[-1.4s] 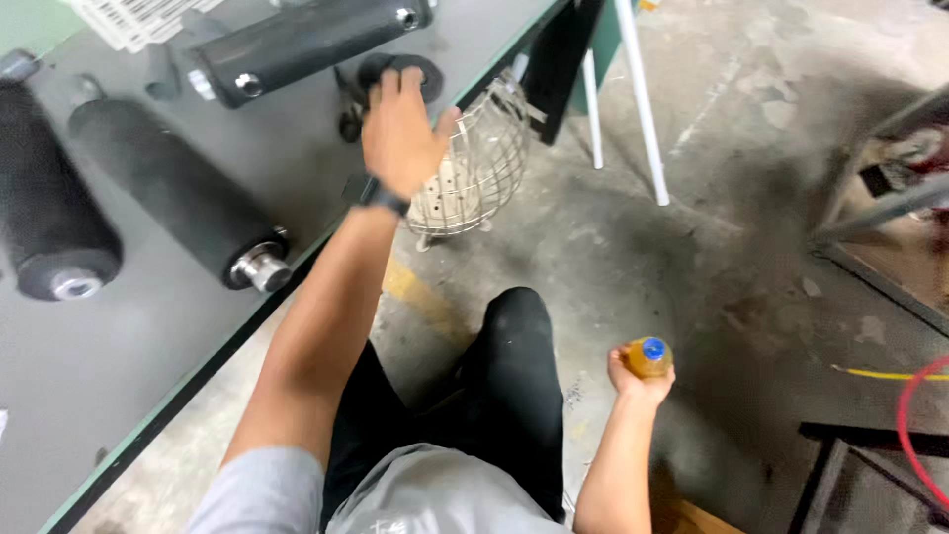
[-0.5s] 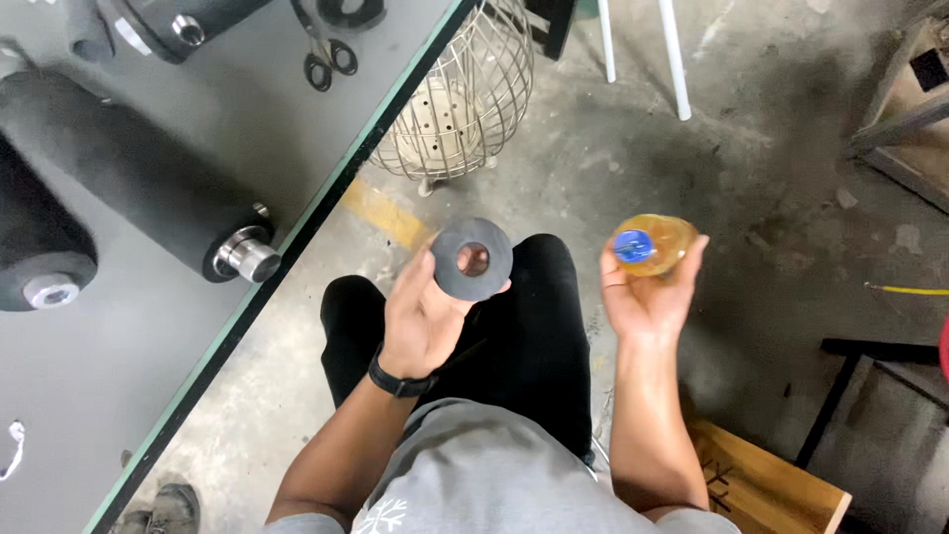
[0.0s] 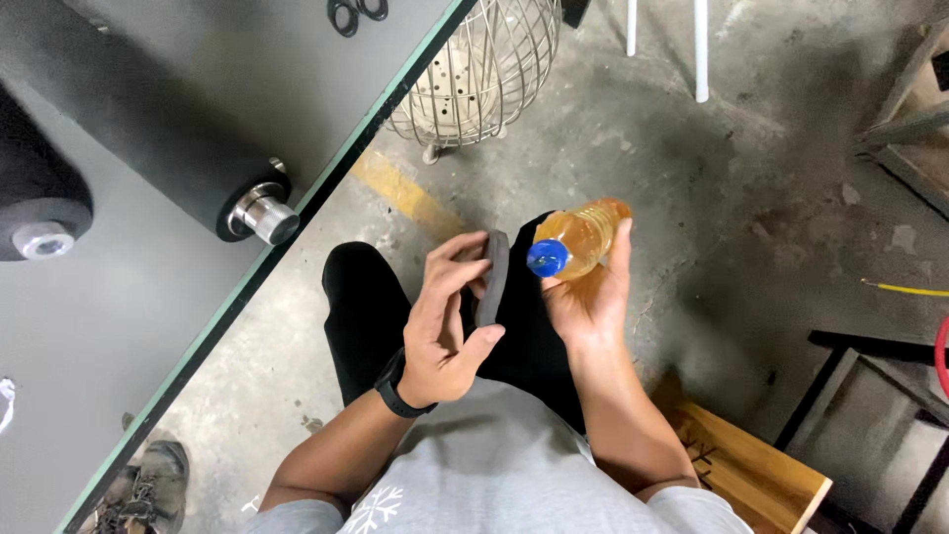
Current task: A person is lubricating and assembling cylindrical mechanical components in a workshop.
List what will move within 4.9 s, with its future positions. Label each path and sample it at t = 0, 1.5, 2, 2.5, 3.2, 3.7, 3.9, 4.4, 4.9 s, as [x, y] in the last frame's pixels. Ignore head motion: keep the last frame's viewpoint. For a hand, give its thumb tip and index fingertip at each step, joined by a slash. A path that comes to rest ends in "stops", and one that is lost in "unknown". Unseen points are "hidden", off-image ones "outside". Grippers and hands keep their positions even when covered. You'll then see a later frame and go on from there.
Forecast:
plastic bottle of amber liquid with blue cap: [578, 240] [609, 241] [610, 244] [640, 251] [642, 262] [647, 266] [653, 268] stops
left hand: [501, 321]/[488, 258] [477, 324]/[472, 250] [488, 326]/[477, 250] [478, 320]/[483, 246] [461, 303]/[476, 254] [462, 312]/[482, 274] [467, 316]/[484, 283] [475, 297]/[484, 265] [482, 308]/[491, 272]
right hand: [629, 218]/[577, 224] [661, 238]/[617, 222] [661, 241]/[624, 217] [681, 261]/[661, 220] [670, 278]/[663, 235] [675, 284]/[663, 238] [680, 285]/[666, 239] [677, 289]/[670, 239] [672, 291]/[674, 241]

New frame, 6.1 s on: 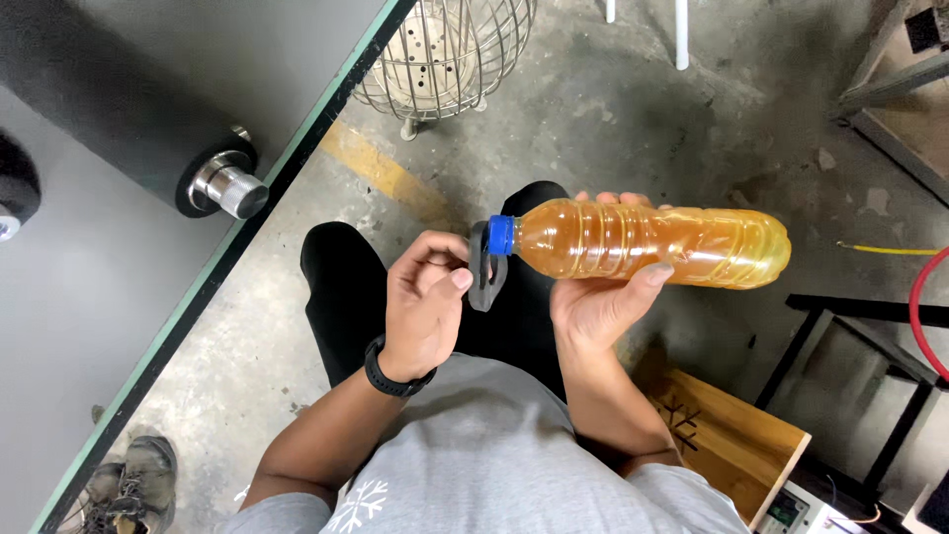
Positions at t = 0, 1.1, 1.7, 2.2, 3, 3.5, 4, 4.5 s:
plastic bottle of amber liquid with blue cap: [644, 243] [634, 227] [626, 228] [652, 235] [667, 239] stops
dark gray foam ring: [486, 266] [485, 261] [480, 260] [483, 266] [485, 277] [486, 281] stops
left hand: [472, 268]/[472, 254] [470, 285]/[467, 230] [482, 292]/[472, 235] [477, 296]/[474, 236] [478, 283]/[473, 253] [478, 289]/[476, 256] stops
right hand: [667, 265]/[668, 208] [679, 242]/[643, 199] [671, 243]/[637, 196] [693, 257]/[677, 196] [699, 264]/[694, 198] [703, 258]/[694, 195] [709, 257]/[691, 197] [705, 255]/[686, 194]

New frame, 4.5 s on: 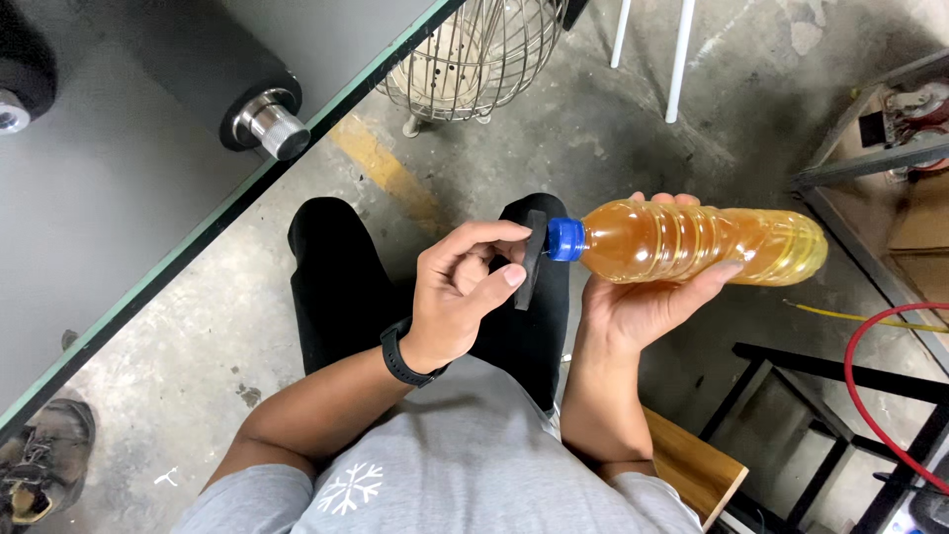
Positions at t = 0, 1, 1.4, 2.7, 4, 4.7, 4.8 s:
plastic bottle of amber liquid with blue cap: [690, 243] [698, 237] [704, 239] [705, 231] [711, 248] [672, 237] [679, 244]
left hand: [523, 267]/[525, 231] [520, 265]/[521, 231] [518, 264]/[518, 230] [513, 265]/[514, 229] [508, 285]/[514, 247] [514, 260]/[513, 231] [515, 264]/[510, 232]
right hand: [727, 264]/[708, 212] [730, 257]/[719, 209] [737, 259]/[730, 207] [731, 244]/[723, 195] [728, 262]/[732, 216] [715, 250]/[688, 204] [714, 259]/[697, 211]

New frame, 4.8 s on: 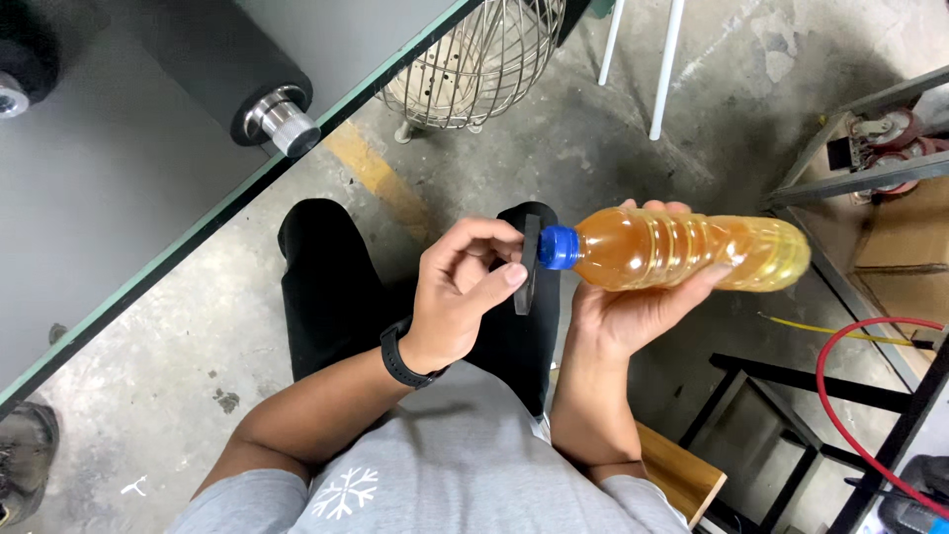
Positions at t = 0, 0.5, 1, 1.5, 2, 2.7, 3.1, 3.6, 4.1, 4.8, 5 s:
plastic bottle of amber liquid with blue cap: [676, 251] [700, 254] [707, 260] [728, 262] [682, 240] [704, 253] [716, 262] [693, 237] [686, 247] [703, 262] [710, 259]
dark gray foam ring: [528, 264] [527, 264] [521, 263] [525, 270] [531, 260] [528, 256] [527, 258] [523, 262] [525, 252] stops
left hand: [522, 266]/[517, 235] [525, 275]/[520, 241] [523, 275]/[518, 240] [520, 292]/[521, 257] [519, 286]/[518, 215] [520, 288]/[521, 240] [519, 290]/[524, 245] [504, 270]/[520, 224] [518, 273]/[514, 219] [517, 274]/[514, 229] [516, 285]/[515, 243]
right hand: [710, 266]/[692, 220] [726, 273]/[726, 222] [732, 281]/[736, 227] [745, 285]/[755, 228] [716, 251]/[694, 209] [734, 271]/[730, 220] [743, 285]/[748, 233] [728, 256]/[711, 210] [712, 261]/[699, 217] [733, 291]/[739, 235] [738, 284]/[741, 230]

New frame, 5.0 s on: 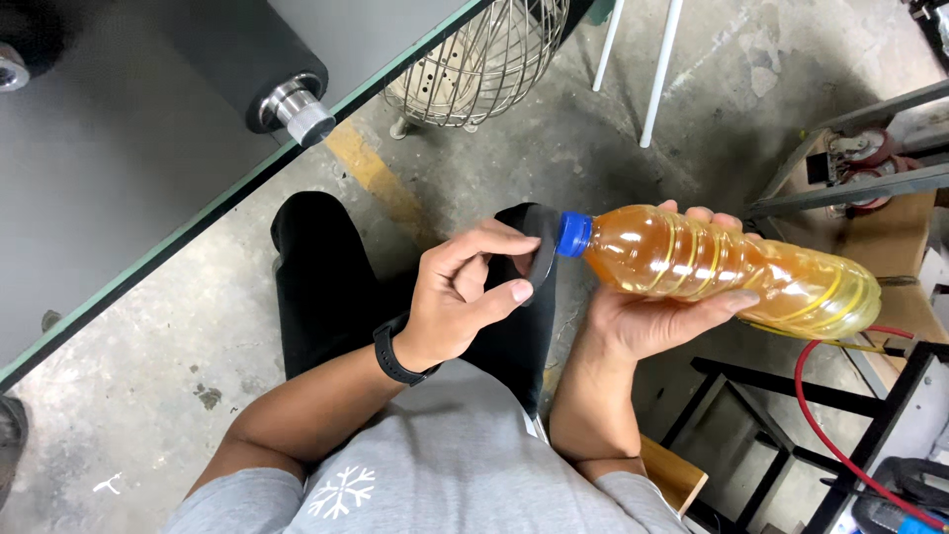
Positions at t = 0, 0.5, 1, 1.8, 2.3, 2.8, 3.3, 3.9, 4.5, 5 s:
plastic bottle of amber liquid with blue cap: [719, 266] [674, 237] [677, 249] [697, 258] [704, 256] [707, 261] [689, 233] [667, 245] [689, 249] [697, 250]
left hand: [534, 285]/[534, 243] [530, 286]/[532, 223] [530, 268]/[525, 229] [528, 265]/[522, 227] [528, 264]/[522, 226] [525, 265]/[521, 222] [510, 283]/[523, 223] [523, 258]/[530, 220] [531, 262]/[522, 241] [520, 249]/[516, 254]
right hand: [748, 290]/[749, 238] [723, 250]/[688, 208] [714, 262]/[690, 217] [722, 273]/[721, 229] [730, 273]/[734, 230] [726, 274]/[731, 230] [731, 245]/[706, 207] [706, 255]/[682, 214] [716, 260]/[699, 215] [719, 263]/[717, 223]

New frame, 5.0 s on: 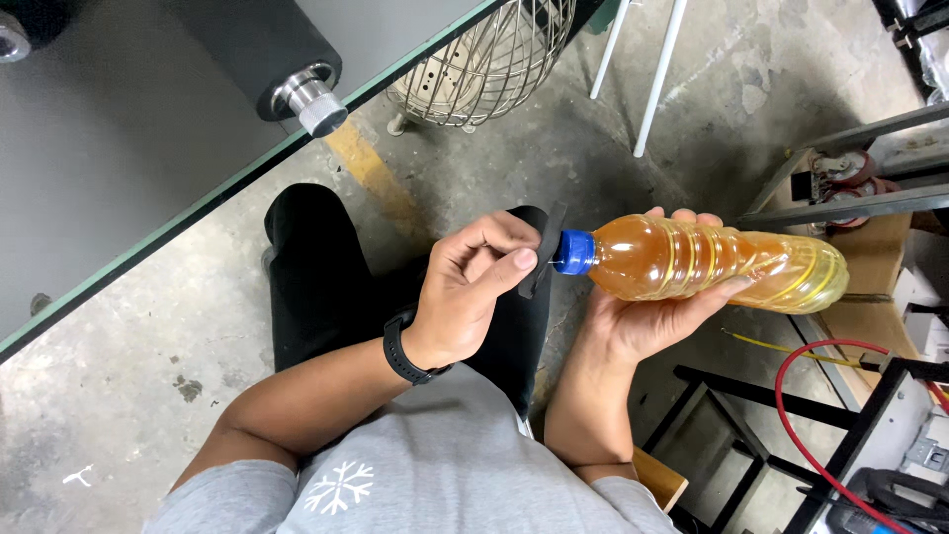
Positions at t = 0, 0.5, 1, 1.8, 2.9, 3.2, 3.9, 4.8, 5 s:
plastic bottle of amber liquid with blue cap: [703, 263] [705, 267] [708, 270] [724, 287] [685, 255] [705, 268] stops
left hand: [534, 254]/[529, 259] [539, 249]/[527, 263] [538, 252]/[527, 267] [542, 259]/[537, 262] [541, 258]/[542, 237] [548, 257]/[539, 256] [541, 259]/[536, 266] [534, 250]/[530, 257] [533, 249]/[529, 256]
right hand: [725, 276]/[723, 237] [730, 285]/[723, 244] [735, 288]/[726, 244] [746, 312]/[748, 261] [716, 267]/[696, 229] [734, 282]/[728, 239] [737, 285]/[737, 241] stops

